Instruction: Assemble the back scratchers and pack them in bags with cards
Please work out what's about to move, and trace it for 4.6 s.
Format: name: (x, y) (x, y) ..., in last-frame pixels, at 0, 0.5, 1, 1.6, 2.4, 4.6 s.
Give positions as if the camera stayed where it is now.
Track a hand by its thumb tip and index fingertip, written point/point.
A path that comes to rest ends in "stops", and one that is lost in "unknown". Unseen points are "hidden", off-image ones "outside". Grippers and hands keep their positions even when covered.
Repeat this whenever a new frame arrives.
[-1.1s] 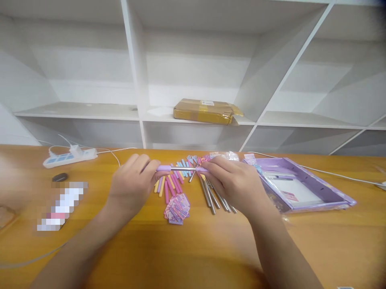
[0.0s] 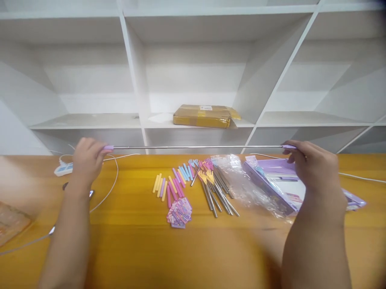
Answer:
purple telescopic back scratcher: (198, 147) (201, 145) (195, 146) (176, 148) (169, 182) (202, 153)
left hand: (111, 146)/(106, 148) (112, 151)/(108, 156) (107, 154)/(100, 157) (92, 158)/(91, 164) (152, 180)/(154, 185) (126, 162)/(125, 169)
right hand: (293, 149)/(284, 148) (293, 146)/(293, 142) (290, 147)/(285, 140) (261, 148)/(259, 147) (197, 189)/(192, 188) unknown

